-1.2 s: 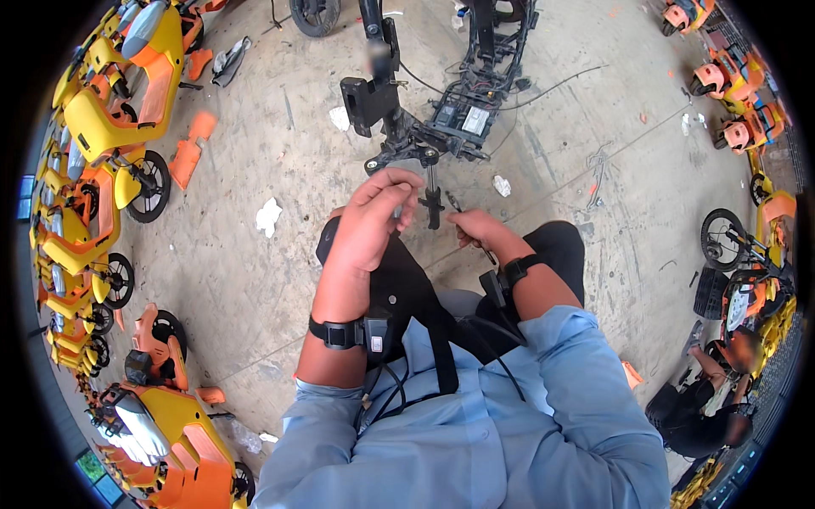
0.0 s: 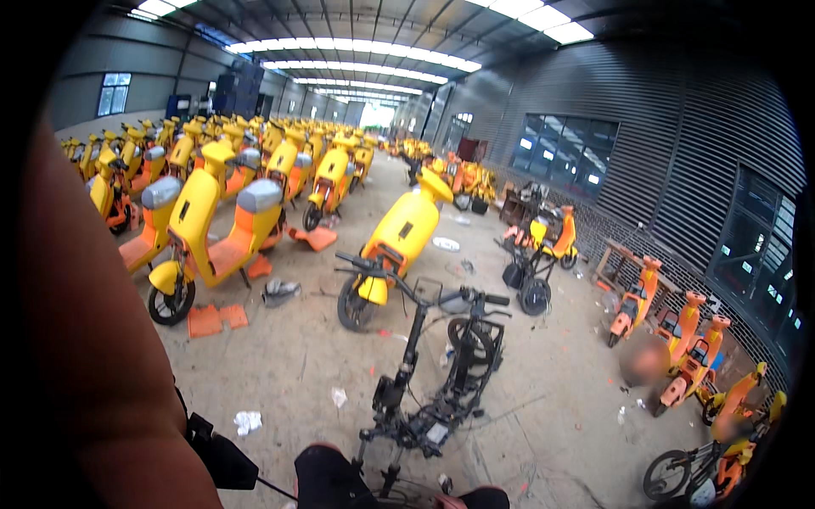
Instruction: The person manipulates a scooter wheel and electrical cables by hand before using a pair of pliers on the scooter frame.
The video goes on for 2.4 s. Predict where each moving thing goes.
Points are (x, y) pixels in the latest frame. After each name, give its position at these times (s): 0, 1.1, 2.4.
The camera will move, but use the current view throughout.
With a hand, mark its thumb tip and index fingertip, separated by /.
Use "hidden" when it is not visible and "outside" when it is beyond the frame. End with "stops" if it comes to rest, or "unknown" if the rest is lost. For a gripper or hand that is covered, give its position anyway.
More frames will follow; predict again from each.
black metal pliers: (448, 498) (527, 479) (431, 449)
left hand: (445, 438)/(492, 368) (478, 392)/(452, 294) (397, 426)/(401, 430)
right hand: (433, 496)/(435, 505) (508, 471)/(509, 480) (427, 439)/(422, 440)

